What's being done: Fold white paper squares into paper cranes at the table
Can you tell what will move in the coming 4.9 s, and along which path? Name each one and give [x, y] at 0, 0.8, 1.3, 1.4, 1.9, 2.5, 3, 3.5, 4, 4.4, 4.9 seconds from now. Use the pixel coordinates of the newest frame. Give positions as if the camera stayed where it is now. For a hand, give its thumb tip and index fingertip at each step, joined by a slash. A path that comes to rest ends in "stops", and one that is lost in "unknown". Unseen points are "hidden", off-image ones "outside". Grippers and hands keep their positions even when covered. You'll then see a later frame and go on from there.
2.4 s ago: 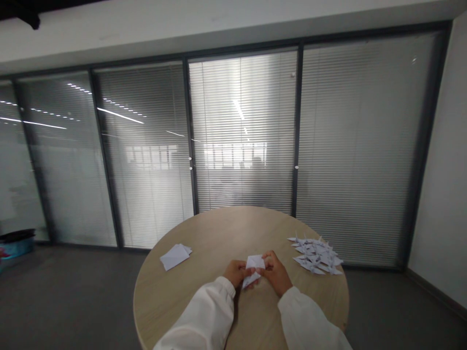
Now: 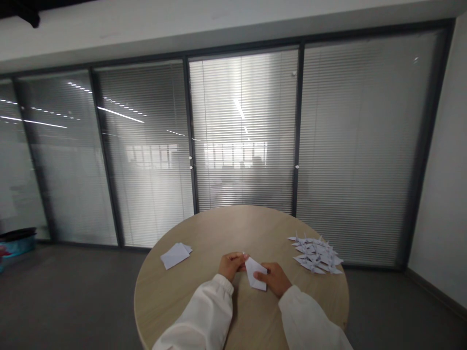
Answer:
white folded paper: [255, 273] [255, 273] [256, 272] [256, 271] [256, 270] [257, 266] [258, 264] [260, 260] stops
left hand: [249, 255]/[249, 258] [249, 254]/[247, 263] [251, 257]/[248, 267] [252, 259]/[249, 268] [253, 259]/[248, 273] [254, 260]/[251, 276] [256, 261]/[252, 280] [255, 262]/[252, 280] [254, 260]/[253, 275] [250, 258]/[250, 270] [255, 271]/[253, 247]
right hand: [255, 274]/[258, 280] [255, 274]/[258, 279] [255, 272]/[257, 277] [255, 271]/[256, 275] [256, 269]/[255, 273] [256, 268]/[256, 272] [257, 266]/[255, 269] [259, 262]/[257, 265] [260, 261]/[259, 265] [264, 257]/[261, 263] [265, 257]/[260, 262]

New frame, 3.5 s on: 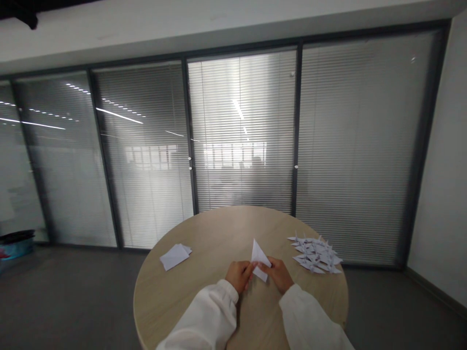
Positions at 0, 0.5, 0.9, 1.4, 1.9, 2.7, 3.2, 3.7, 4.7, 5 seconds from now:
white folded paper: [260, 261] [261, 260] [258, 259] [258, 259] [257, 260] [253, 262] [258, 273] [256, 271] [253, 264] [254, 264]
left hand: [256, 262]/[252, 280] [254, 261]/[253, 275] [251, 258]/[251, 270] [256, 271]/[253, 248] [254, 264]/[254, 250] [250, 256]/[251, 257] [258, 269]/[256, 267] [256, 264]/[254, 266] [247, 255]/[249, 256] [248, 256]/[249, 258]

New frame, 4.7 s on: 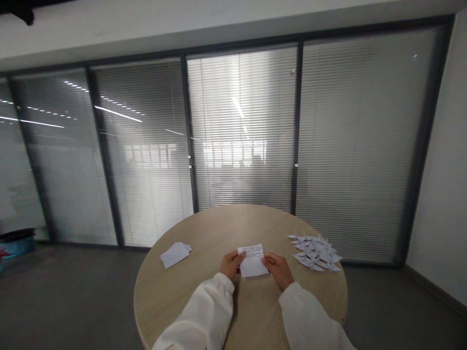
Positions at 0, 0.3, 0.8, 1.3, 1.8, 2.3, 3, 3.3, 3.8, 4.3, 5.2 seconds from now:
white folded paper: [252, 262] [254, 262] [258, 274] [256, 276] [253, 278] [251, 273] [250, 269] [252, 267] [253, 266] [254, 270] [252, 276]
left hand: [246, 253]/[248, 254] [247, 254]/[249, 256] [254, 263]/[255, 264] [253, 261]/[253, 266] [254, 266]/[254, 264] [250, 260]/[251, 264] [241, 248]/[251, 261] [243, 251]/[254, 256] [246, 252]/[254, 256] [251, 259]/[257, 259] [251, 258]/[255, 265]

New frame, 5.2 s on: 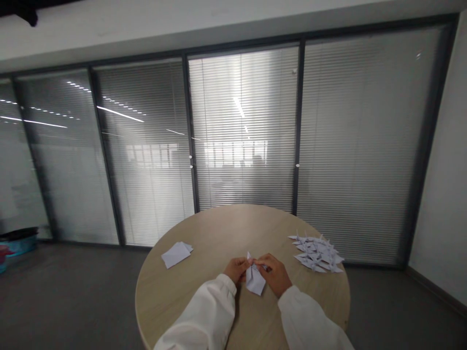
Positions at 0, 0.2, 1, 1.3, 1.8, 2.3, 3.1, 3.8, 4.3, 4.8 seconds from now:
white folded paper: [254, 277] [253, 280] [249, 271] [252, 270] [258, 266] [260, 269] [258, 274] [256, 276] [253, 273] [253, 277]
left hand: [252, 259]/[257, 266] [253, 259]/[254, 268] [244, 249]/[247, 255] [245, 250]/[246, 257] [248, 255]/[249, 260] [254, 261]/[254, 259] [256, 264]/[258, 265] [255, 261]/[252, 270] [252, 256]/[252, 265] [254, 259]/[250, 266]
right hand: [259, 265]/[254, 263] [258, 269]/[251, 265] [256, 271]/[255, 271] [260, 265]/[259, 268] [265, 257]/[264, 262] [266, 258]/[263, 259] [262, 260]/[260, 261] [259, 264]/[260, 263] [257, 267]/[256, 264] [255, 271]/[252, 269]

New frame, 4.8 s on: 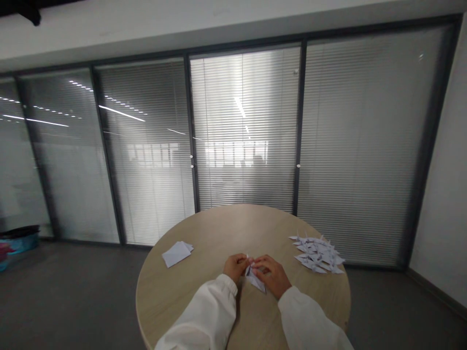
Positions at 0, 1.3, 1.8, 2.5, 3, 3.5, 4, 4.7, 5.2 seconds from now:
white folded paper: [254, 277] [259, 269] [259, 276] [259, 274] [257, 274] [255, 278] [252, 274] [257, 270] [260, 274]
left hand: [254, 259]/[251, 265] [255, 261]/[253, 259] [258, 269]/[257, 266] [254, 263]/[251, 264] [254, 259]/[250, 263] [255, 260]/[254, 264] [249, 255]/[246, 260] [251, 257]/[248, 254] [258, 266]/[258, 265]
right hand: [256, 270]/[253, 269] [264, 260]/[262, 260] [262, 261]/[261, 262] [262, 263]/[261, 262] [262, 262]/[259, 260] [257, 270]/[253, 267] [258, 273]/[253, 267] [264, 261]/[262, 263] [264, 261]/[262, 263]

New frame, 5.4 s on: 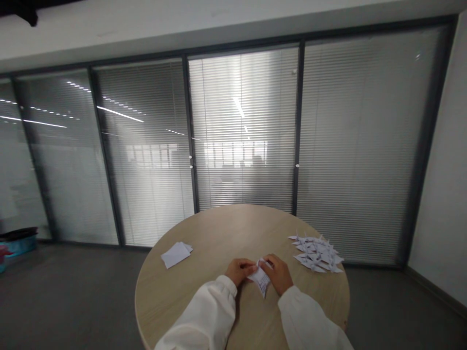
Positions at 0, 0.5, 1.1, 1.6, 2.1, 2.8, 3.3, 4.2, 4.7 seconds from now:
white folded paper: [260, 277] [259, 273] [261, 274] [257, 276] [255, 278] [251, 275] [252, 265] [256, 257] [255, 254]
left hand: [258, 269]/[258, 268] [256, 263]/[253, 268] [257, 263]/[255, 265] [255, 260]/[252, 264] [254, 260]/[252, 264] [251, 258]/[249, 261] [247, 250]/[248, 245] [252, 259]/[251, 253] [250, 257]/[249, 250]
right hand: [261, 262]/[261, 265] [262, 262]/[260, 261] [262, 262]/[261, 263] [260, 264]/[258, 262] [256, 269]/[252, 267] [258, 272]/[252, 264] [260, 265]/[258, 260] [264, 259]/[263, 255] [273, 254]/[264, 252]

